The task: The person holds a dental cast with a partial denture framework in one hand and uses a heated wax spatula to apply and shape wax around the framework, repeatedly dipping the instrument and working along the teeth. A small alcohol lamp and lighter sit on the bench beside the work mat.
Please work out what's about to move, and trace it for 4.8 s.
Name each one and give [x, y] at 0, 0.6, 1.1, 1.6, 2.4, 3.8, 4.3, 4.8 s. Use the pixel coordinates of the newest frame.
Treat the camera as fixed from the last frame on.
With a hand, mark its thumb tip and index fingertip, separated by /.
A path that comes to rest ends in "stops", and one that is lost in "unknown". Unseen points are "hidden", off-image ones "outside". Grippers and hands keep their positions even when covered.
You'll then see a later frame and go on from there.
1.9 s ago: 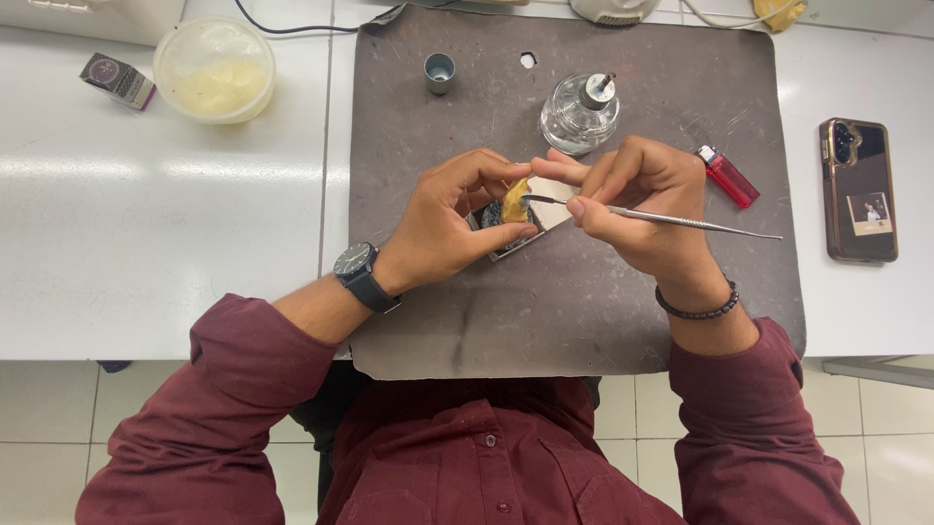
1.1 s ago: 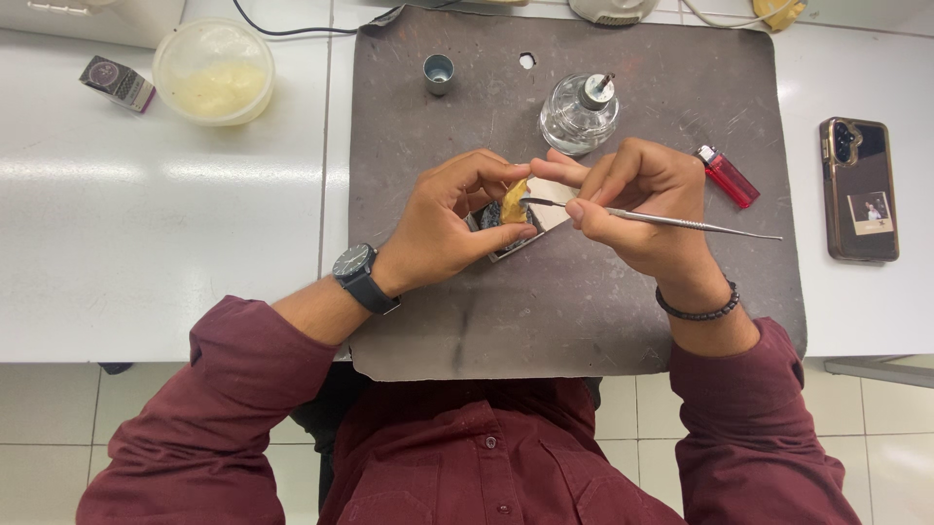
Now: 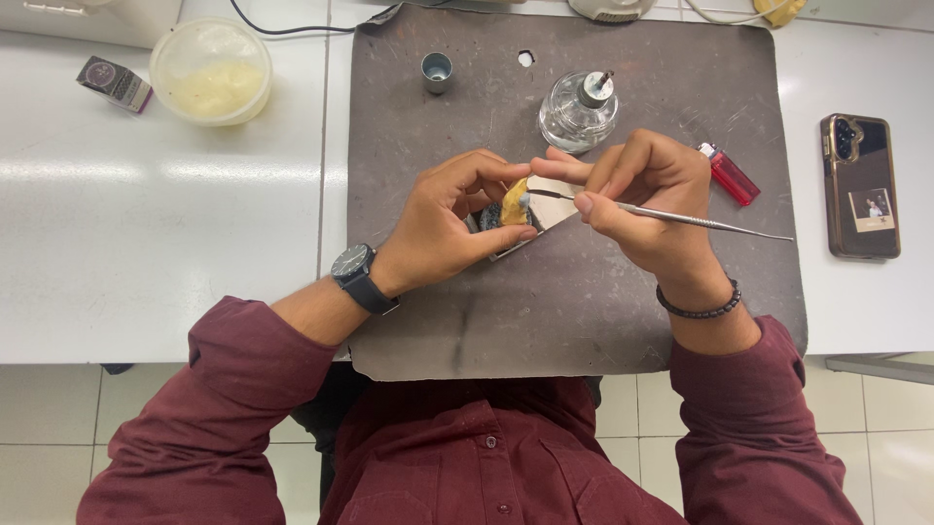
yellow dental cast: [515, 201] [515, 200] [516, 200] [515, 201] [509, 193] [491, 189] [499, 164] [506, 165]
metal wax spatula: [660, 213] [658, 212] [654, 213] [655, 213] [694, 158] [665, 136] stops
left hand: [528, 235]/[531, 172] [527, 236]/[535, 166] [527, 235]/[535, 163] [528, 235]/[535, 163] [520, 226]/[529, 155] [467, 173]/[497, 132] [511, 203]/[504, 108] [515, 207]/[510, 115]
right hand: [582, 189]/[611, 196] [581, 186]/[609, 193] [576, 189]/[603, 197] [578, 189]/[603, 195] [632, 114]/[660, 126] [633, 105]/[643, 100] stops

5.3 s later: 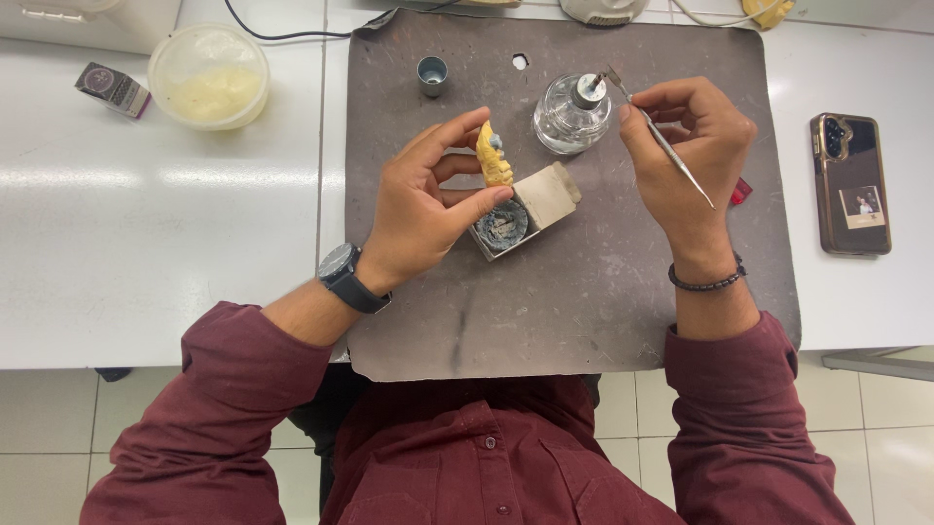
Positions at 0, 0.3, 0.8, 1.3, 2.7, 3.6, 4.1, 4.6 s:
yellow dental cast: [492, 157] [489, 152] [474, 137] [474, 136] [512, 192] stops
metal wax spatula: [660, 137] [661, 136] [599, 232] [584, 230] [652, 210] stops
left hand: [505, 195]/[487, 110] [500, 190]/[484, 106] [487, 171]/[462, 91] [490, 172]/[464, 92] [519, 226]/[527, 166] stops
right hand: [629, 107]/[640, 101] [628, 108]/[639, 105] [545, 226]/[560, 225] [535, 221]/[556, 221] [575, 185]/[604, 195] [568, 186]/[596, 196] stops

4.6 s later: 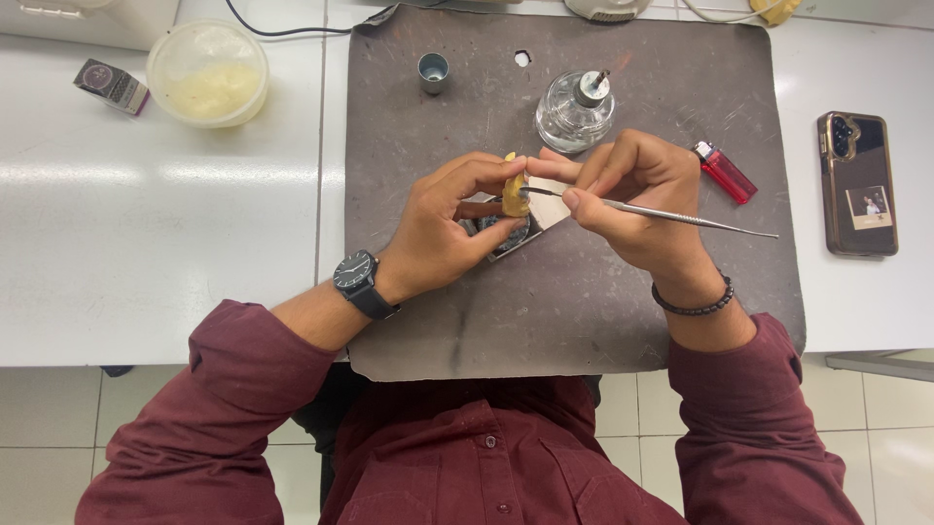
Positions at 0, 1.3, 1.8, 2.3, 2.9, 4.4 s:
yellow dental cast: [514, 191] [504, 176] [503, 176] [508, 194] [463, 125] [510, 183]
metal wax spatula: [649, 211] [664, 141] [662, 137] [662, 134] [619, 208] [647, 197]
left hand: [520, 227]/[529, 160] [509, 211]/[506, 127] [508, 212]/[505, 128] [499, 225]/[518, 145] [481, 163]/[454, 80] [518, 214]/[512, 152]
right hand: [572, 185]/[598, 194] [632, 107]/[645, 107] [628, 102]/[643, 105] [634, 100]/[646, 104] [558, 197]/[578, 193] [574, 181]/[600, 184]

